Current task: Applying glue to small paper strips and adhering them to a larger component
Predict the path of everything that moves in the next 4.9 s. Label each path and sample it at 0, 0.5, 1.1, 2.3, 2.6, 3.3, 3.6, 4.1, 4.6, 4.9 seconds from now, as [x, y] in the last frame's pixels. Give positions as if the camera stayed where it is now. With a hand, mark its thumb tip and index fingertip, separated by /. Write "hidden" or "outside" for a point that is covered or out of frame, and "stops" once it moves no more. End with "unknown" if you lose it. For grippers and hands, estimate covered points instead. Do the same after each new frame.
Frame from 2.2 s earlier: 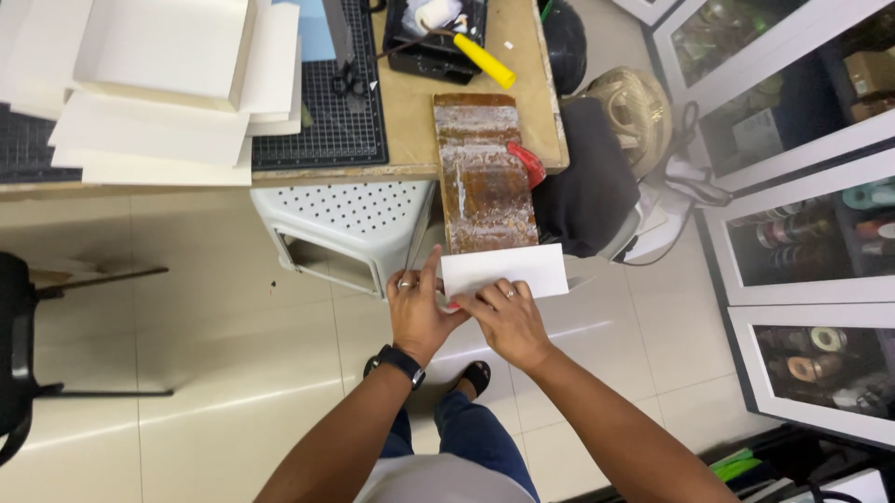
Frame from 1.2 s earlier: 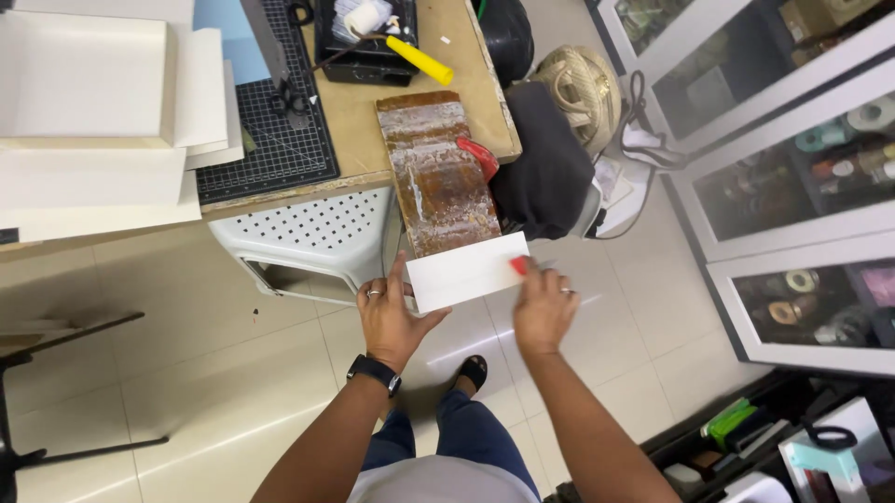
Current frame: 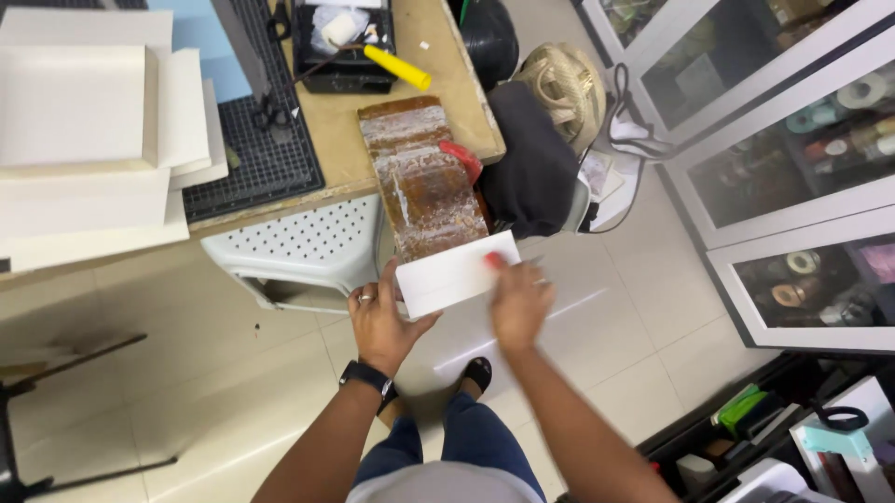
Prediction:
white paper-covered box: [459, 275] [459, 268] [459, 274] [449, 275] [449, 273] [444, 275] [455, 303] [457, 274] [469, 273] [468, 269]
red plastic squeegee: [495, 261] [407, 293] [529, 258] [466, 244] [454, 206] stops
yellow-handled glue roller: [371, 52] [371, 52] [371, 52] [371, 52] [371, 52] [371, 52] [371, 52] [371, 52] [367, 48] [381, 29]
left hand: [435, 312]/[392, 260] [428, 317]/[391, 261] [430, 315]/[390, 263] [456, 299]/[452, 281] [444, 303]/[438, 284] [429, 307]/[433, 280] [430, 341]/[423, 338] [478, 301]/[476, 290] [478, 279]/[463, 266] [461, 244]/[440, 277]
right hand: [492, 283]/[482, 271] [442, 309]/[424, 286] [526, 274]/[525, 257] [478, 246]/[466, 233] [501, 233]/[501, 208] [468, 311]/[486, 296] [489, 318]/[488, 292] [484, 294]/[449, 278] [384, 79]/[384, 35] [392, 26]/[379, 17]

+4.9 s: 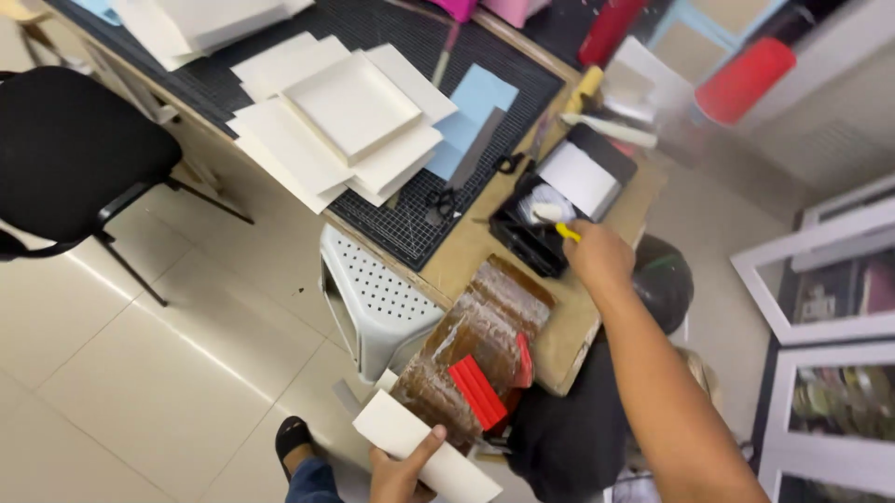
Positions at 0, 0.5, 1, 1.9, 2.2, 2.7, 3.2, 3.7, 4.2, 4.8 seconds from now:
white paper-covered box: [424, 447] [413, 451] [397, 479] [389, 484] [387, 490] [388, 481] stops
yellow-handled glue roller: [562, 229] [570, 196] [562, 214] [428, 490] [438, 496] outside outside outside outside outside
left hand: [440, 423]/[402, 424] [426, 442]/[399, 423] [382, 464]/[384, 457] [370, 482]/[372, 469] [371, 485]/[378, 464] stops
right hand: [567, 236]/[566, 222] [576, 210]/[577, 198] [566, 249]/[566, 220] outside/[431, 497] outside/[442, 500] outside outside outside outside outside

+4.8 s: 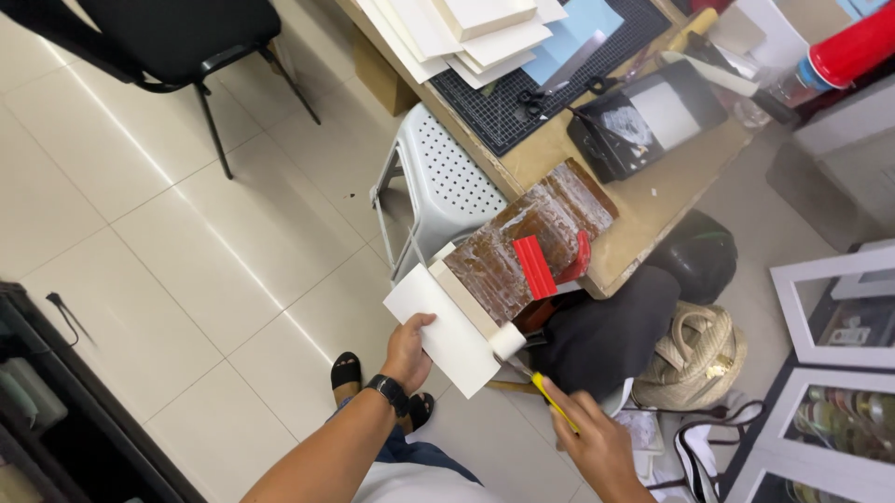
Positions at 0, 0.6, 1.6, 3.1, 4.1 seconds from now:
white paper-covered box: [446, 326] [446, 327] [465, 275] [487, 273] [479, 281]
red plastic squeegee: [534, 267] [534, 267] [529, 248] [448, 337] [493, 319]
yellow-handled glue roller: [537, 379] [544, 218] [625, 133] stops
left hand: [432, 316]/[433, 308] [435, 316]/[434, 310] [441, 329]/[466, 309] [460, 295]/[496, 277] [445, 292]/[485, 273]
right hand: [554, 405]/[544, 375] [551, 249]/[560, 221] [521, 249]/[544, 242] [478, 313]/[444, 313] [486, 344]/[518, 314]

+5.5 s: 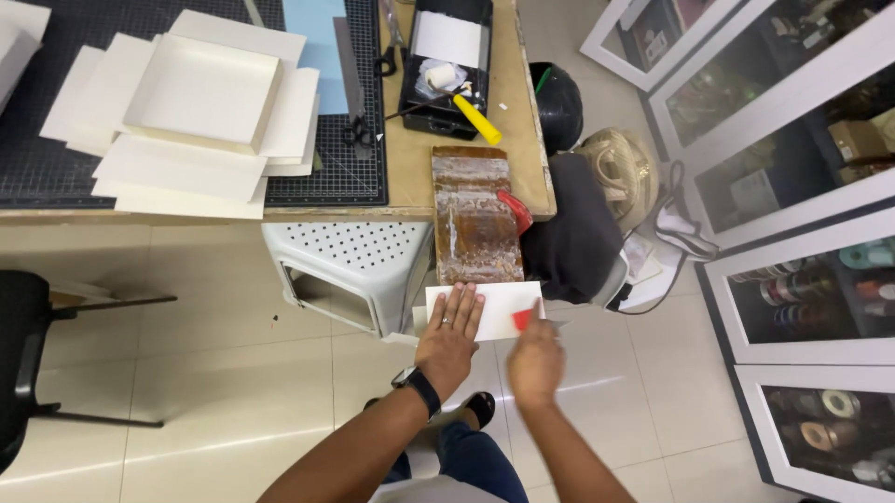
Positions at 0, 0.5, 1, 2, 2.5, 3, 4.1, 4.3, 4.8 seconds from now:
red plastic squeegee: [523, 320] [467, 316] [520, 315] hidden hidden [427, 325] [529, 301] [480, 323] [536, 310]
left hand: [477, 341]/[480, 294] [457, 347]/[410, 279] [459, 345]/[413, 283] [457, 343]/[410, 287] [457, 345]/[406, 288] [455, 343]/[405, 286] [459, 345]/[421, 279] [455, 341]/[420, 279] [449, 345]/[415, 282]
right hand: [518, 333]/[527, 299] [486, 339]/[487, 298] [519, 334]/[526, 296] [463, 336]/[439, 327] [453, 333]/[431, 326] [447, 326]/[422, 314] [520, 329]/[524, 304] [494, 340]/[493, 309] [536, 334]/[530, 304]

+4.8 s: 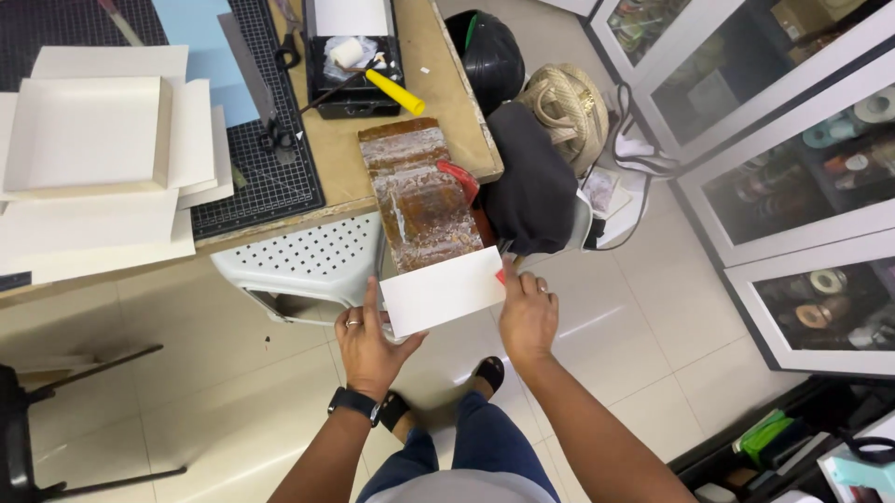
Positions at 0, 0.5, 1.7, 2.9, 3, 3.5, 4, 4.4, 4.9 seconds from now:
red plastic squeegee: [502, 277] [424, 306] [482, 299] [410, 297] [434, 302] [404, 327] [418, 304] [408, 312] [487, 290]
right hand: [508, 300]/[494, 272] [441, 323]/[430, 292] [497, 293]/[474, 285] [424, 305]/[398, 285] [441, 306]/[417, 290] [421, 325]/[395, 318] [432, 306]/[408, 294] [421, 312]/[400, 302] [485, 305]/[482, 288]

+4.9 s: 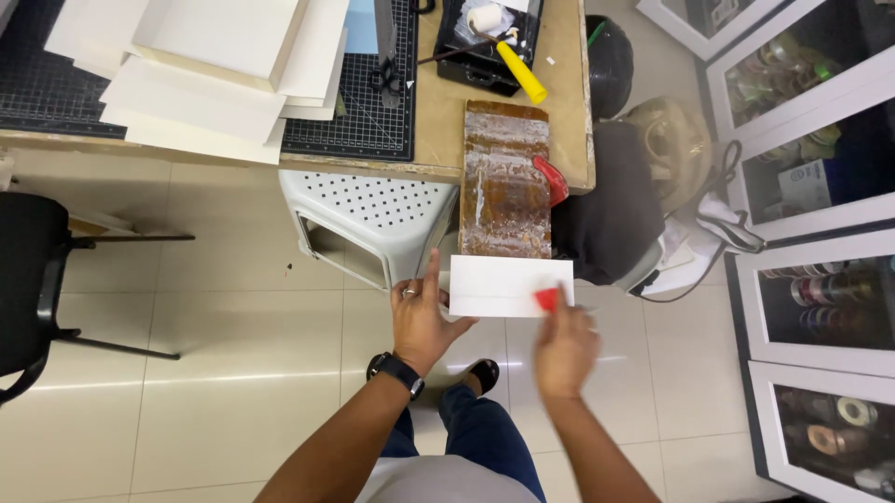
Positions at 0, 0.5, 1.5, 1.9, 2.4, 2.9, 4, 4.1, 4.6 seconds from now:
red plastic squeegee: [547, 299] [449, 309] [455, 314] [456, 314] [508, 299] [458, 296] [453, 295] [506, 297] [562, 292]
left hand: [473, 322]/[431, 252] [469, 318]/[434, 251] [469, 318]/[435, 250] [471, 316]/[439, 246] [470, 323]/[445, 250] [467, 324]/[445, 246] [467, 319]/[451, 252] [465, 319]/[449, 252] [458, 320]/[440, 252]
right hand: [540, 313]/[543, 296] [471, 318]/[456, 298] [473, 315]/[453, 302] [472, 313]/[456, 299] [510, 318]/[514, 291] [486, 321]/[479, 292] [482, 323]/[476, 295] [514, 322]/[508, 292] [558, 314]/[555, 292]

